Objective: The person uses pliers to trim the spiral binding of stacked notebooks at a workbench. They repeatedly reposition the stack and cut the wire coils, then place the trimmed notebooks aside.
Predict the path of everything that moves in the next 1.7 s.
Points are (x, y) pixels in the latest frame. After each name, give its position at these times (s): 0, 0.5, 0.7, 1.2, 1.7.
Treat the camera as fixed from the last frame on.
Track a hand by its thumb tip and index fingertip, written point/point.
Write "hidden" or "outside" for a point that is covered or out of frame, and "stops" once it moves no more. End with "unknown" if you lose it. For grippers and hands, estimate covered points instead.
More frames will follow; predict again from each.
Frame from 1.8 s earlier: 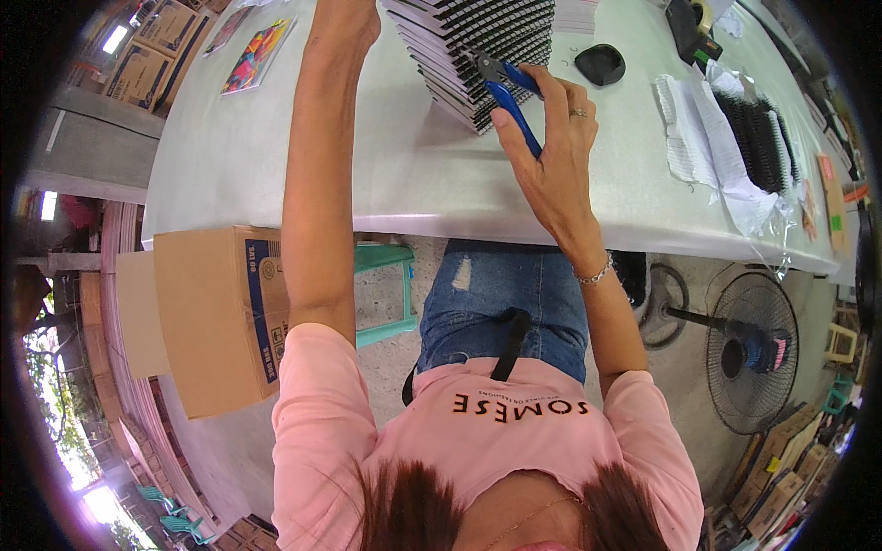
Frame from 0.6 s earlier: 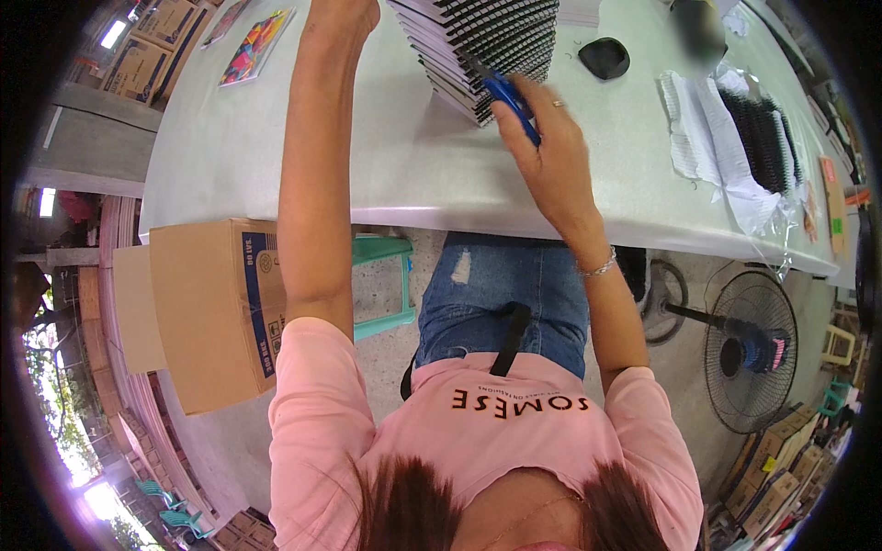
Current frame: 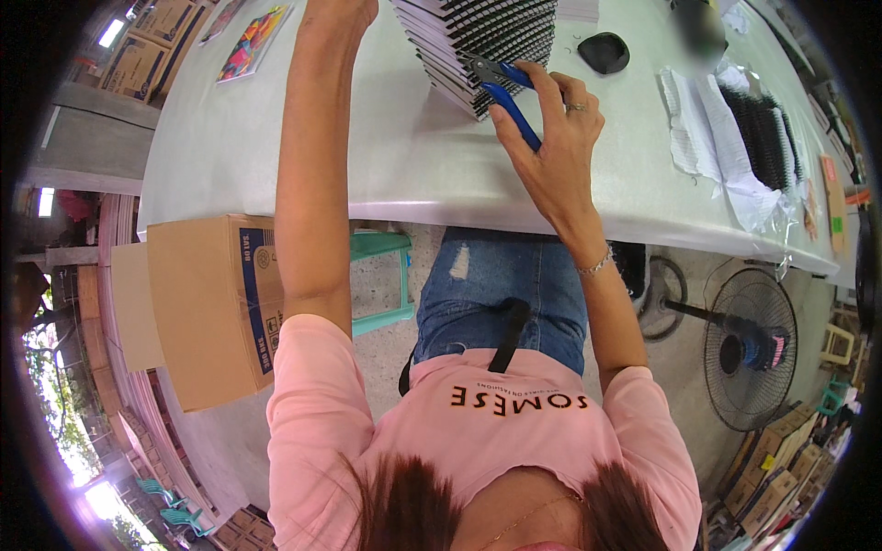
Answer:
blue-handled cutting pliers: (502, 85) (511, 90) (510, 94) (505, 100) (510, 104)
right hand: (490, 118)/(519, 70) (501, 109)/(511, 86) (494, 121)/(524, 76) (487, 118)/(498, 98) (495, 129)/(524, 85)

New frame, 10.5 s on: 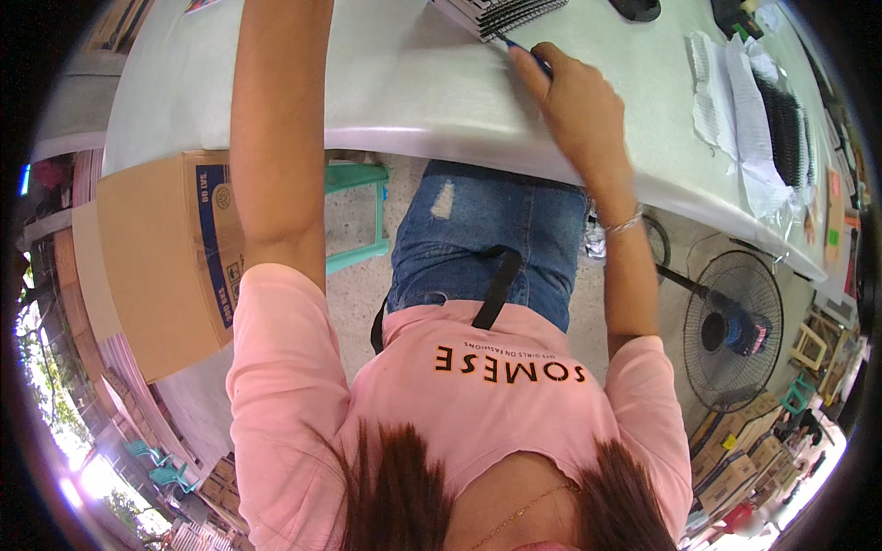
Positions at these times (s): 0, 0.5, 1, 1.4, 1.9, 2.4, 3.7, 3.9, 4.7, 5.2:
blue-handled cutting pliers: (529, 56) (531, 64) (526, 62) (563, 63) (582, 66) (567, 53) (552, 37) (541, 51) stops
right hand: (508, 56)/(533, 63) (515, 82)/(551, 56) (504, 84)/(538, 55) (514, 86)/(554, 59) (518, 96)/(552, 61) (492, 92)/(525, 58) (518, 68)/(515, 56) (504, 84)/(523, 68) (493, 81)/(524, 50) (495, 74)/(513, 66)

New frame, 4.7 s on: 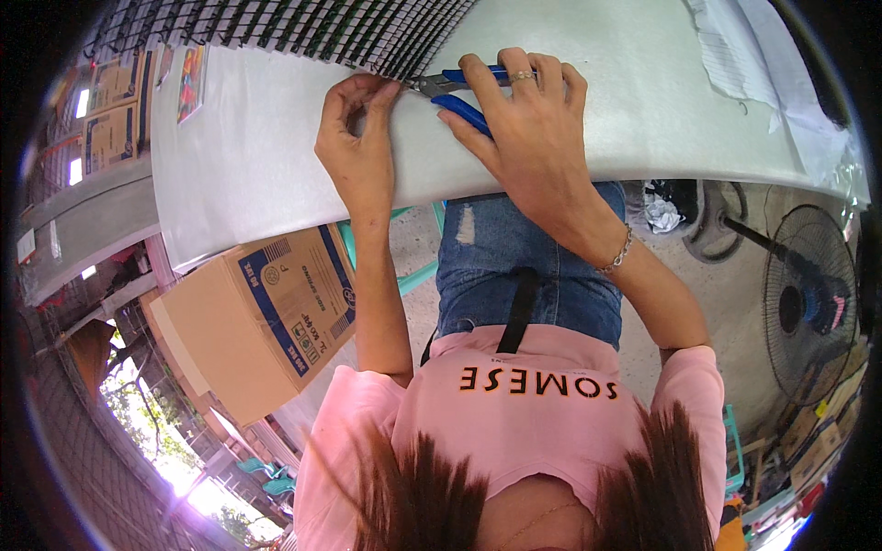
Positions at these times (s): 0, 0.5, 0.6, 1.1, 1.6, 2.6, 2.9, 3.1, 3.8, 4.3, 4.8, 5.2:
blue-handled cutting pliers: (455, 94) (447, 97) (439, 92) (451, 96) (425, 79) (633, 23) (687, 23) (687, 23) (687, 23) (687, 23) (687, 23) (632, 27)
stack of green spiral notebooks: (310, 28) (310, 28) (310, 28) (310, 28) (310, 28) outside outside outside outside outside (317, 13) (317, 13)
left hand: (391, 86)/(377, 85) (378, 85)/(374, 82) (377, 85)/(373, 82) (383, 83)/(380, 78) (390, 82)/(387, 78) (421, 76)/(385, 71) (420, 78)/(385, 73) (421, 77)/(387, 73) (418, 75)/(386, 68) (417, 72)/(384, 67) (412, 78)/(378, 72) (408, 72)/(376, 65)
right hand: (447, 116)/(466, 66) (444, 109)/(462, 90) (442, 108)/(459, 97) (460, 109)/(484, 73) (450, 100)/(471, 77) outside unknown

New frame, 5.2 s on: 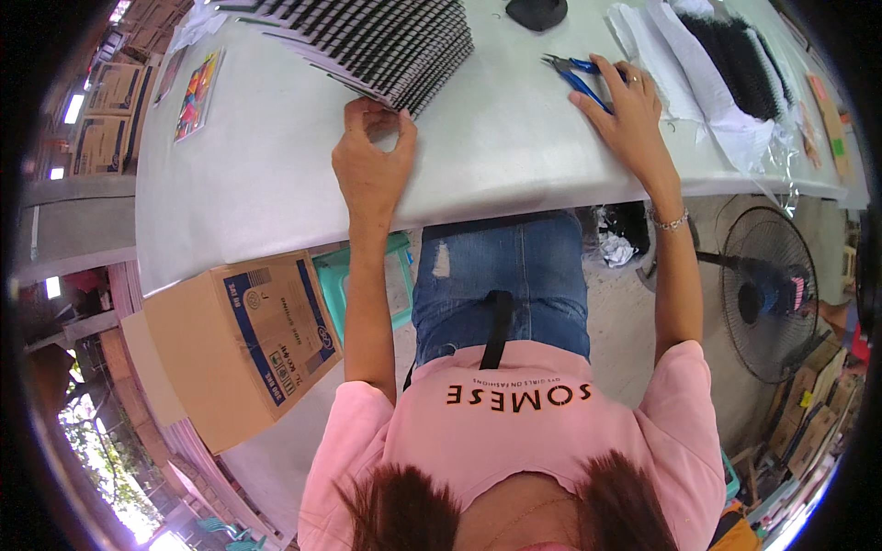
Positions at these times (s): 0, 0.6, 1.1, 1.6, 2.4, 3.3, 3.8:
blue-handled cutting pliers: (579, 76) (584, 80) (491, 123) (482, 122) stops
left hand: (405, 114)/(379, 106) (393, 115)/(368, 112) (388, 116)/(365, 113) (390, 114)/(369, 114) (380, 121)/(362, 115) (371, 119)/(359, 112) (378, 118)/(364, 111)
right hand: (576, 98)/(593, 60) (563, 95)/(584, 59) (450, 152)/(473, 105) (445, 156)/(468, 109) (441, 156)/(461, 106) (437, 154)/(458, 110) (434, 153)/(450, 113)

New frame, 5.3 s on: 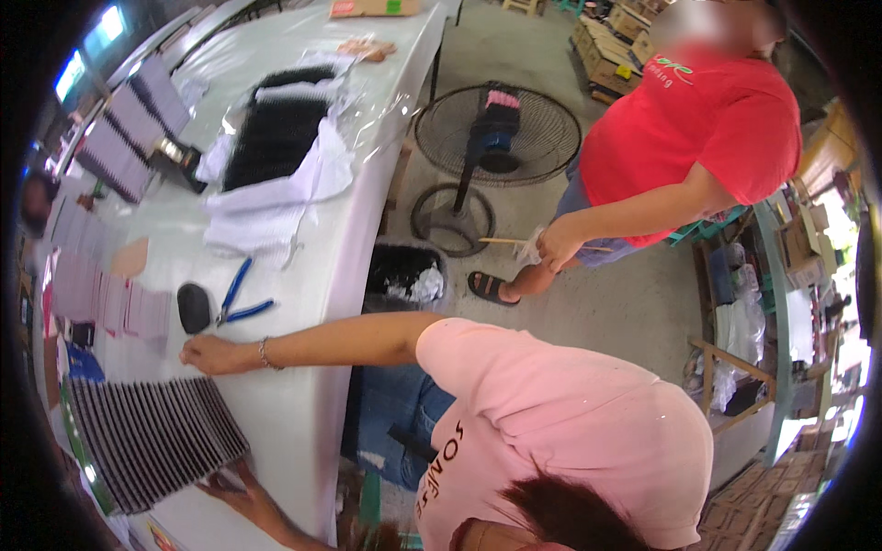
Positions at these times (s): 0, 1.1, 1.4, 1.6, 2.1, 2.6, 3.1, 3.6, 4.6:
blue-handled cutting pliers: (236, 300) (236, 300) (236, 300) (236, 300) (236, 300) (236, 300) (236, 300) (236, 300) (156, 315)
stack of green spiral notebooks: (152, 438) (152, 438) (151, 415) (159, 425) (152, 392) (149, 406) (145, 409) (156, 389) (136, 442)
left hand: (226, 463)/(194, 473) (236, 460)/(210, 470) (259, 439)/(221, 464) (267, 434)/(225, 472) (248, 419)/(216, 448) (221, 439)/(204, 447) (189, 430)/(183, 423) (183, 415)/(176, 405) (130, 531)/(106, 492)
right hand: (182, 355)/(191, 361) (193, 361)/(182, 358) (154, 358)/(161, 367) (167, 383)/(169, 386) (167, 354)/(168, 356) (182, 344)/(206, 354) (213, 383)/(220, 387) (242, 361)/(226, 344) (169, 304)/(179, 290)

